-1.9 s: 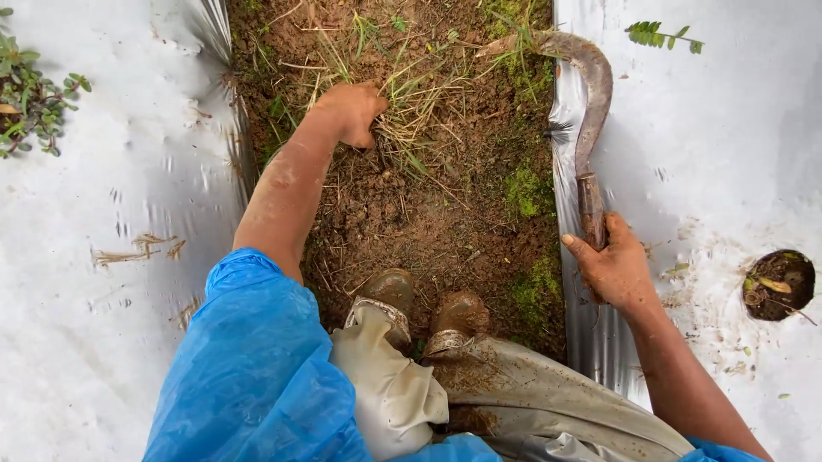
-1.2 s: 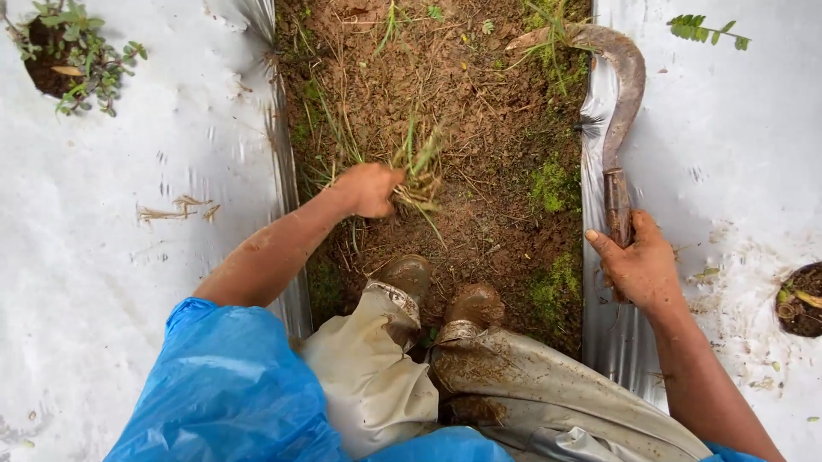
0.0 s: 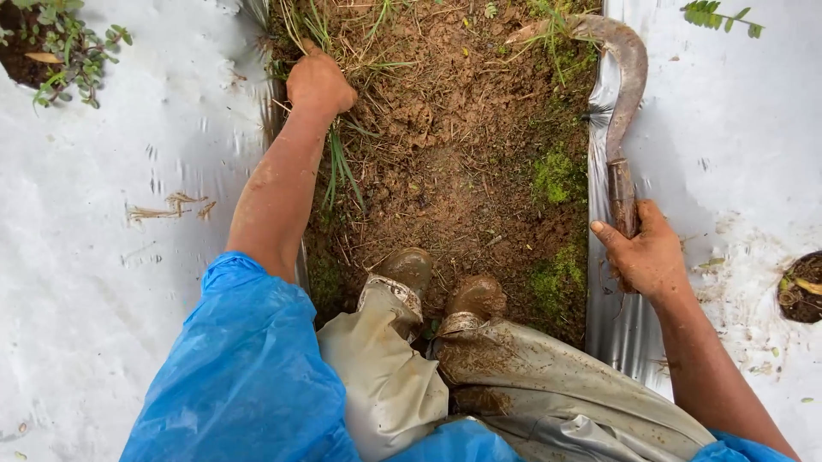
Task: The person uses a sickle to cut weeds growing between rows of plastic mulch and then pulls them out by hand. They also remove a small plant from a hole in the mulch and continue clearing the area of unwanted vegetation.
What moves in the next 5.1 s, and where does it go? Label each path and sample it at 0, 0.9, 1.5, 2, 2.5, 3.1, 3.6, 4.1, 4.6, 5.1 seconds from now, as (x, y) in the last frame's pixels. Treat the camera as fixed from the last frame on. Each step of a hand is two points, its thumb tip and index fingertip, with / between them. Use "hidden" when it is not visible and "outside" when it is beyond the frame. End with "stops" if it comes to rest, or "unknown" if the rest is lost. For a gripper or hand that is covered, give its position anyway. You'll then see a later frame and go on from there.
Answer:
sickle with wooden handle: (616, 136) (618, 135) (611, 141) (573, 154) (477, 193) stops
bunch of grass weeds: (337, 58) (398, 45) outside (286, 65) (583, 94) outside outside outside outside outside
left hand: (343, 93)/(310, 51) (375, 82)/(393, 42) (403, 21)/(389, 2) (316, 52)/(297, 14) (580, 143)/(516, 54) outside outside outside outside outside
right hand: (596, 221)/(617, 221) (597, 217)/(617, 210) (593, 215)/(625, 188) (559, 229)/(582, 232) (677, 315)/(780, 237) outside outside outside outside outside

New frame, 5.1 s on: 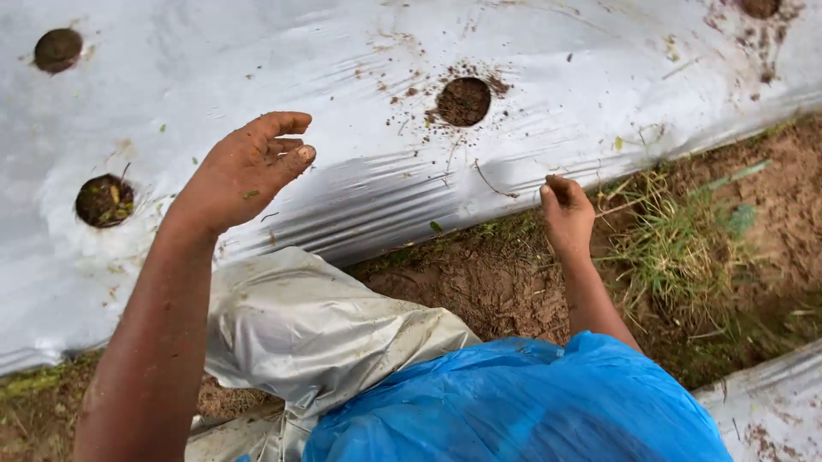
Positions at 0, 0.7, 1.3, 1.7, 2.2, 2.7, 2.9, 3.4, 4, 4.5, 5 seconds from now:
sickle with wooden handle: (175, 399) (175, 399) (175, 399) (175, 385) (159, 387) (96, 405) (105, 440) outside outside outside outside
small wooden stool: hidden hidden hidden hidden hidden hidden hidden hidden hidden (474, 404) (449, 371)
left hand: (307, 152)/(303, 123) outside outside outside outside outside outside outside outside (418, 361)/(433, 385) (402, 365)/(399, 369)
right hand: (546, 186)/(549, 178) (350, 212)/(350, 203) (180, 398)/(156, 397) (228, 403)/(225, 394) (194, 375)/(212, 370) (183, 374)/(159, 371) (183, 407)/(178, 398) (117, 428)/(92, 419) outside outside outside

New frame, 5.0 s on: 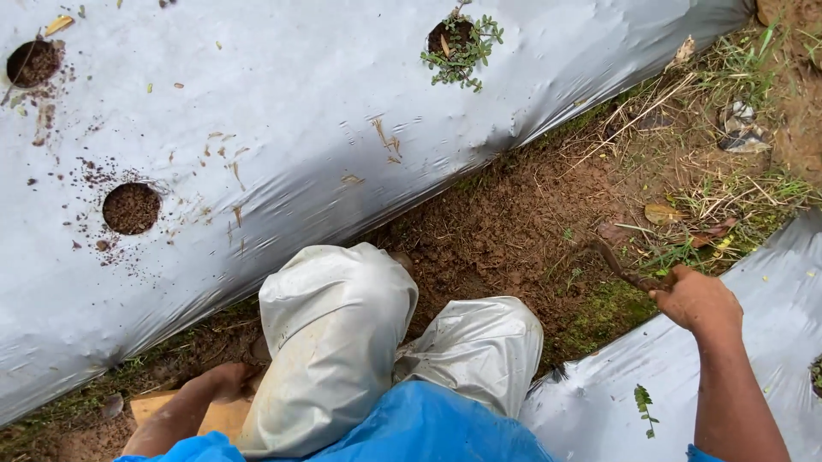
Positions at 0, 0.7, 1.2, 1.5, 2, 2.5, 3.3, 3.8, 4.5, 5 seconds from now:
sickle with wooden handle: (625, 273) (624, 270) (617, 275) (657, 228) (628, 161) (582, 113) stops
small leafy plant: (465, 51) (465, 51) (465, 51) (465, 51) (465, 51) (465, 51) (459, 63) (449, 39) (456, 57) (457, 58)
left hand: (252, 393)/(263, 376) (346, 289)/(353, 287) (389, 94)/(385, 85) (400, 97)/(388, 82) (394, 85)/(390, 66) (406, 46)/(393, 21) (411, 44)/(394, 19) (410, 42)/(394, 17) stops
right hand: (654, 291)/(671, 288) (649, 290)/(670, 287) (635, 301)/(660, 303) (675, 269)/(707, 283) (625, 178)/(620, 191) (465, 42)/(484, 18) (471, 53)/(478, 61) (456, 50)/(462, 60) (461, 39)/(476, 44) (456, 44)/(469, 46)

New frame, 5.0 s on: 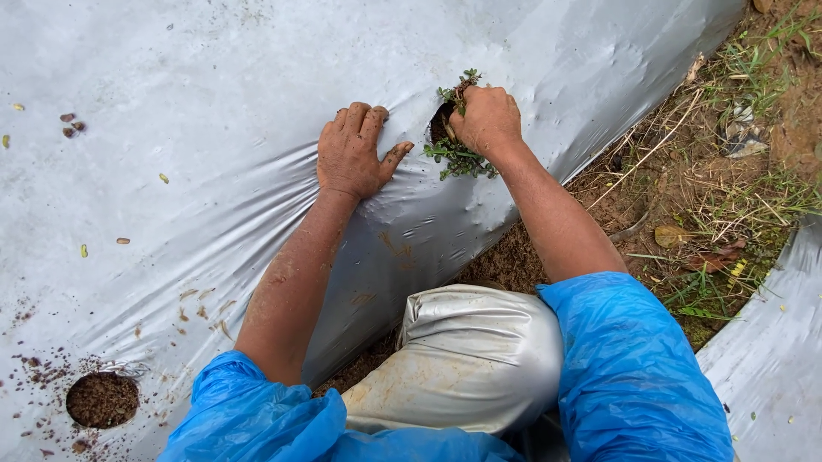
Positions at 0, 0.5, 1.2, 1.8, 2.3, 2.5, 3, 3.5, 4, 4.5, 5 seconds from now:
small leafy plant: (460, 136) (480, 118) (458, 142) (462, 143) (455, 115) (472, 82) (472, 116) (483, 95) (485, 92) (467, 123) (467, 131)
right hand: (455, 115)/(470, 115) (488, 84)/(494, 94) (439, 152)/(483, 155) (453, 154)/(476, 154) (464, 132)/(480, 137) (473, 98)/(498, 112) (472, 121)/(477, 116) (474, 116)/(508, 110) (473, 103)/(488, 112) (497, 144)/(488, 133) (482, 150)/(492, 153)

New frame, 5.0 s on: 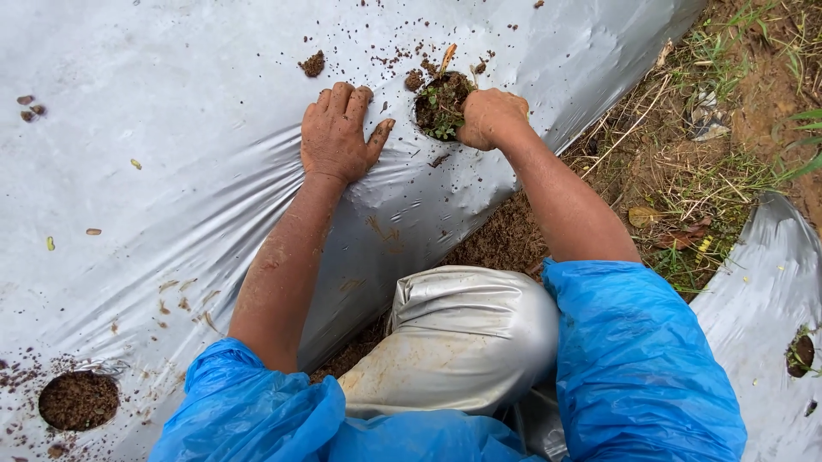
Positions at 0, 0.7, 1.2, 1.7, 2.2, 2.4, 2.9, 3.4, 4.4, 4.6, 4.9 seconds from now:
small leafy plant: (452, 113) (492, 49) (502, 81) (519, 83) (517, 89) (531, 94) (523, 87) (494, 108) (302, 252) (272, 262) (264, 276)
clod of soil: (312, 64) (312, 64) (346, 68) (444, 115) (448, 112) (461, 110) hidden hidden hidden hidden hidden
left hand: (390, 120)/(366, 95) (387, 118)/(363, 97) (354, 85)/(308, 46) (388, 117)/(384, 75) (387, 94)/(400, 60) (412, 99)/(421, 79) (306, 133)/(291, 110) (241, 199)/(222, 185) (315, 248)/(336, 218) (270, 255)/(300, 219) (253, 263)/(287, 256)
right hand: (468, 132)/(477, 136) (478, 70)/(493, 83) (497, 98)/(511, 97) (509, 98)/(522, 98) (511, 105)/(525, 108) (523, 107)/(534, 111) (510, 111)/(529, 93) (487, 130)/(524, 111) (343, 272)/(336, 256) (312, 304)/(296, 265) (448, 120)/(447, 100)

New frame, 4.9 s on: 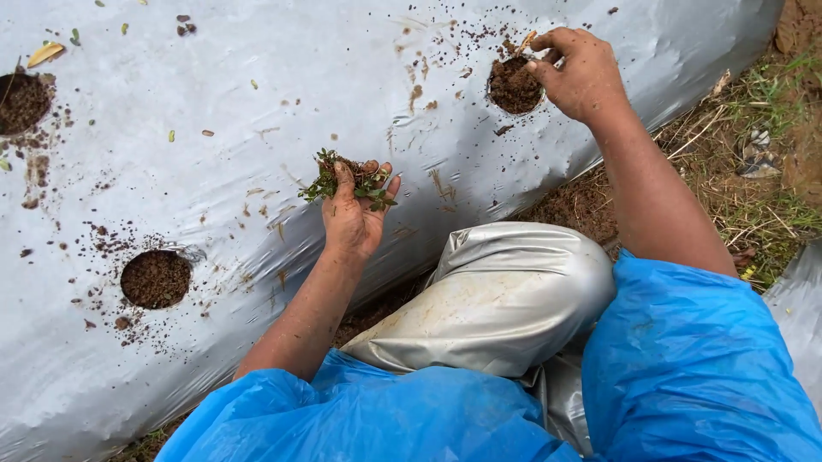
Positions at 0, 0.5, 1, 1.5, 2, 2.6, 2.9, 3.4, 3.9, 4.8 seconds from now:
sickle with wooden handle: (615, 223) (615, 223) (615, 223) (615, 223) (615, 223) (615, 223) (615, 223) (615, 223) (615, 223) (703, 249)
small leafy plant: (347, 181) (403, 178) (403, 178) (159, 301) hidden hidden hidden hidden hidden hidden
left hand: (342, 165)/(368, 170) (399, 161)/(423, 174) (385, 182)/(414, 164) (147, 290)/(170, 281) outside (187, 243)/(153, 211) (300, 175)/(275, 143) (455, 144)/(471, 131) (516, 204)/(527, 198) (767, 261)/(781, 244)
right hand: (531, 68)/(532, 52) (552, 101)/(557, 88) (441, 183)/(421, 158) (458, 156)/(453, 146) (512, 141)/(498, 142) (515, 160)/(498, 156) (533, 168)/(515, 151) (635, 266)/(660, 218) (574, 297)/(582, 302) (575, 259)/(583, 268)

